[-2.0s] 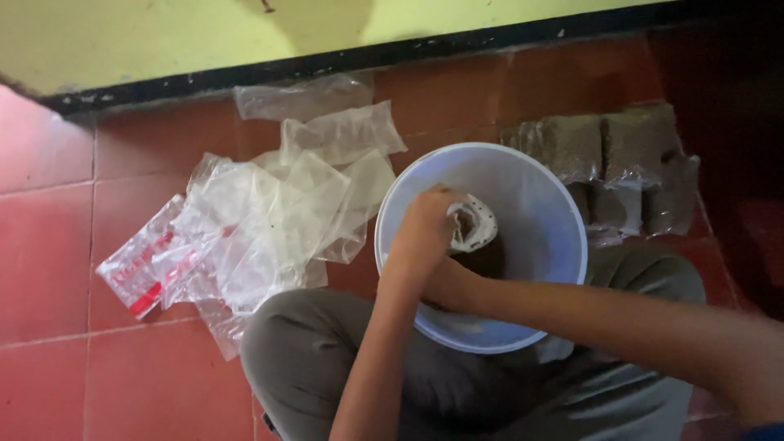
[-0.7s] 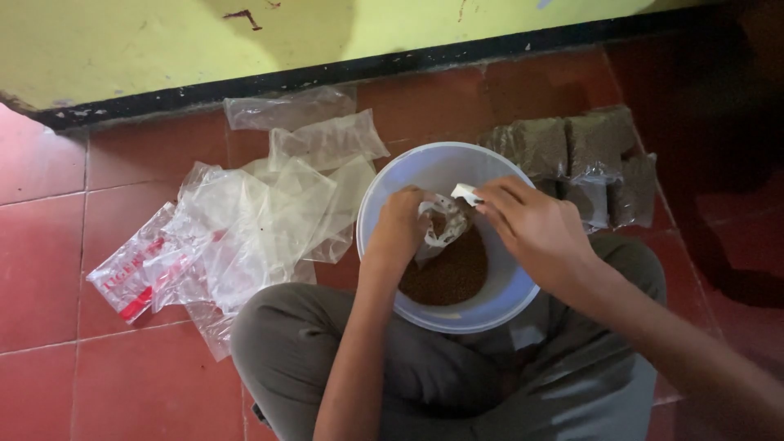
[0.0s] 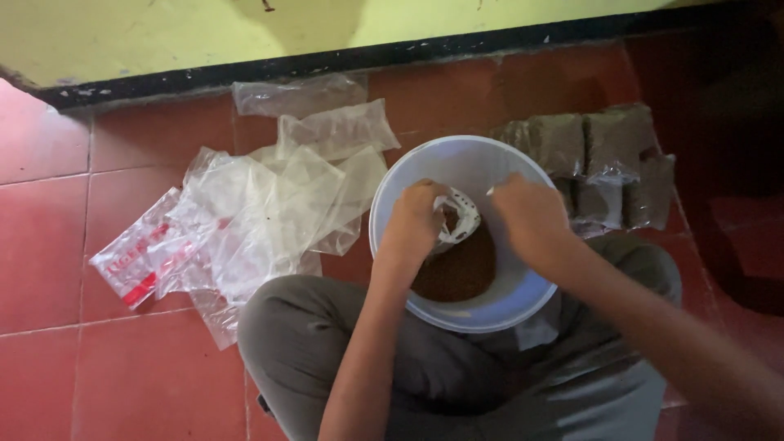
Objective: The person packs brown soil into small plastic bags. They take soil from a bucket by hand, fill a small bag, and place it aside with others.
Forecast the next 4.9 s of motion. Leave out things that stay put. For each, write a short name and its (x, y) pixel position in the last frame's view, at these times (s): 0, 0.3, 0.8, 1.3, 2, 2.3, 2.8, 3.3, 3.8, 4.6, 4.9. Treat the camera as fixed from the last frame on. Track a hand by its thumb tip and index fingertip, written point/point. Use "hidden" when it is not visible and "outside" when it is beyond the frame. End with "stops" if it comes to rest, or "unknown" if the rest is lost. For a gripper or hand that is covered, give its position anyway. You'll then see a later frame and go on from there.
small white scoop: (491, 192) (471, 235) (443, 292) (491, 193) (467, 201) (473, 188) (480, 196) (487, 204) (495, 212) (495, 215) (477, 214)
left hand: (439, 208)/(448, 193) (430, 205)/(440, 191) (436, 207)/(446, 192) (443, 213)/(452, 196) (442, 214)/(448, 195) (440, 213)/(445, 193) (437, 208)/(441, 190) (441, 209)/(447, 192) (439, 217)/(441, 196) (441, 212)/(452, 191) (454, 218)/(465, 196)
right hand: (518, 207)/(512, 211) (475, 242)/(475, 250) (455, 281)/(446, 284) (510, 197)/(502, 182) (481, 217)/(479, 210) (495, 197)/(494, 202) (454, 251)/(459, 261) (438, 287)/(429, 278) (503, 216)/(502, 201) (498, 228)/(505, 222) (486, 225)/(490, 222)

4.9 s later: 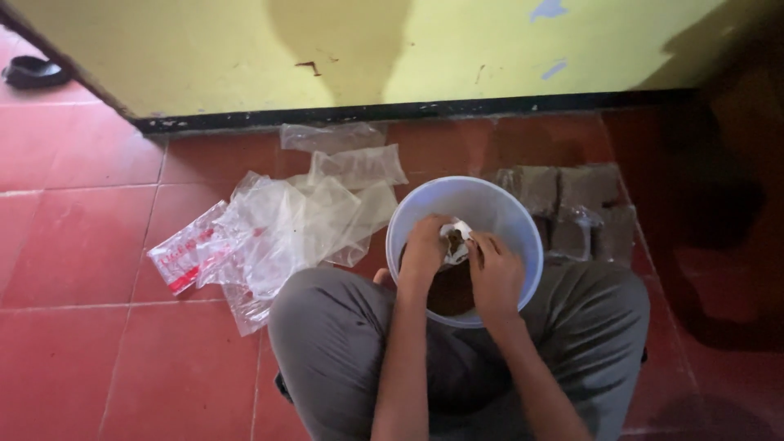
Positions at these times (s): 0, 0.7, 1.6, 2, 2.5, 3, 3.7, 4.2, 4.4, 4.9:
small plastic bag with rolled white rim: (452, 245) (448, 229) (453, 236) (454, 239) (452, 237) (440, 226) (442, 226) (450, 234) (449, 234) (437, 231)
small white scoop: (459, 233) hidden (465, 267) (462, 219) (460, 218) (453, 254) (443, 299) (453, 219) stops
left hand: (443, 236)/(452, 220) (434, 229)/(441, 211) (436, 234)/(444, 216) (440, 235)/(446, 217) (438, 233)/(443, 215) (427, 218)/(424, 208) (428, 227)/(431, 206) (435, 233)/(445, 214) (436, 231)/(447, 215) (428, 220)/(437, 205)
right hand: (466, 242)/(469, 240) (461, 237)/(464, 241) (472, 260)/(469, 254) (471, 225)/(470, 219) (466, 230)/(467, 224) (458, 268)/(462, 271) (444, 291)/(438, 286) (459, 220)/(460, 215) (461, 227)/(463, 227) (456, 235)/(462, 232)

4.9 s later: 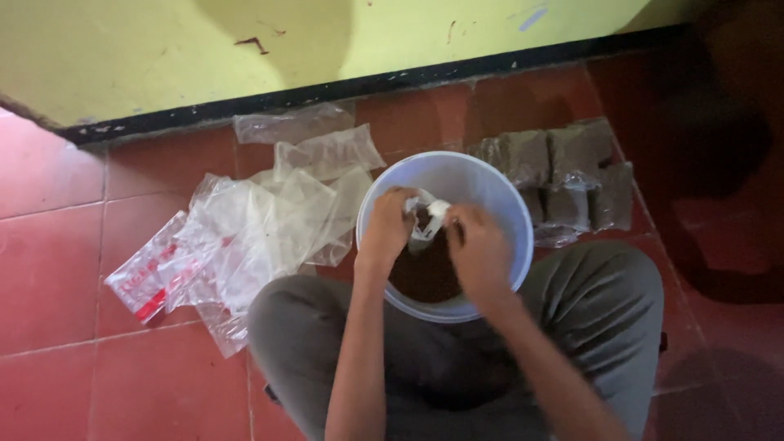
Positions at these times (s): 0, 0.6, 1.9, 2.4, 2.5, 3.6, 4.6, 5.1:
small plastic bag with rolled white rim: (423, 220) (433, 212) (431, 227) (432, 220) (430, 220) (434, 231) stops
left hand: (411, 210)/(419, 192) (414, 206)/(425, 187) (416, 218)/(427, 204) (413, 213)/(422, 203) (413, 212)/(420, 202) (420, 222)/(430, 220) (417, 218)/(430, 214) (421, 221)/(434, 213)
right hand: (444, 224)/(450, 219) (422, 276)/(421, 276) (450, 217)/(449, 207) (467, 222)/(470, 226) (462, 228)/(463, 232) (449, 216)/(444, 208) (456, 281)/(456, 285) (426, 282)/(422, 286)

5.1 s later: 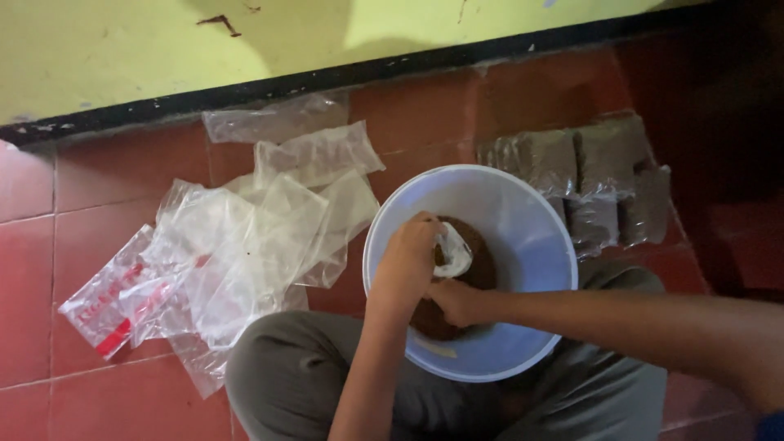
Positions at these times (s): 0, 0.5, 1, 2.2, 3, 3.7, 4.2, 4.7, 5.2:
small white scoop: hidden (426, 321) (468, 243) hidden (465, 244) hidden hidden (471, 264) (465, 237)
right hand: (431, 300)/(425, 302) (418, 329)/(413, 315) (472, 247)/(464, 229) (404, 313)/(406, 309) (473, 253)/(470, 237) (483, 267)/(480, 272) (452, 311)/(445, 311) (479, 254)/(471, 245) (486, 248)/(480, 245)

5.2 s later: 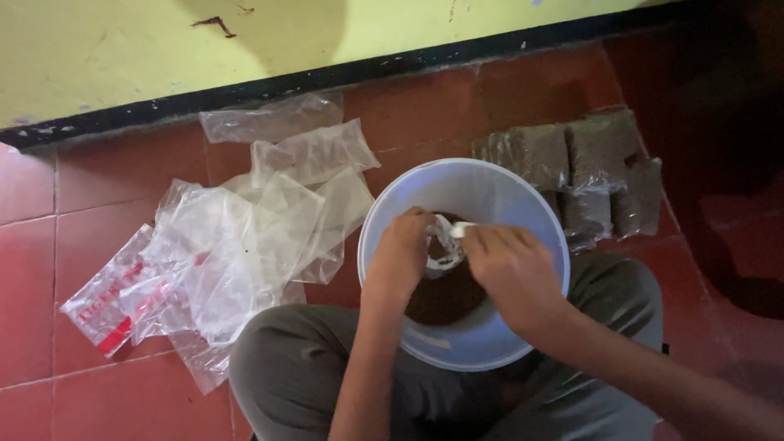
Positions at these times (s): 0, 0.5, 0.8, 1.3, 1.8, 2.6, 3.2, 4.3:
small white scoop: (461, 230) (460, 254) (459, 269) (458, 294) (459, 241) (463, 249) (465, 255) hidden
left hand: (424, 238)/(435, 225) (413, 247)/(423, 234) (419, 252)/(438, 240) (437, 241)/(456, 232) (437, 244)/(450, 233) (429, 247)/(452, 229) (437, 241)/(449, 226) (429, 247)/(441, 239)
right hand: (481, 240)/(475, 238) (457, 248)/(465, 259) (453, 301)/(455, 299) (469, 297)/(458, 286) (469, 244)/(461, 231) (414, 312)/(403, 309) (470, 259)/(461, 241) (469, 284)/(468, 280)

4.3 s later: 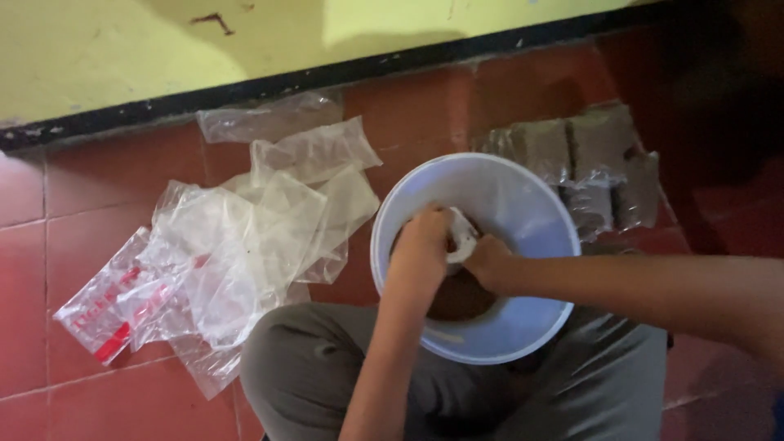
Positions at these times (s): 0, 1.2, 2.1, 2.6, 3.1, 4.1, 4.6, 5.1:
small plastic bag with rolled white rim: (459, 236) (459, 247) (466, 293) (476, 293) (466, 265) (466, 276) (459, 262) (464, 268)
small white scoop: hidden (479, 238) hidden hidden (474, 223) (486, 285) (491, 310) (464, 260)
left hand: (436, 238)/(447, 229) (438, 242)/(453, 221) (448, 289)/(455, 274) (458, 296)/(463, 285) (450, 255)/(449, 245) (453, 261)/(456, 251) (449, 239)/(453, 237) (455, 241)/(449, 222)
right hand: (472, 275)/(470, 271) (483, 235)/(480, 224) (423, 225)/(430, 232) (410, 262)/(402, 261) (483, 222)/(473, 205) (456, 240)/(455, 245) (499, 309)/(472, 302) (465, 253)/(462, 250)

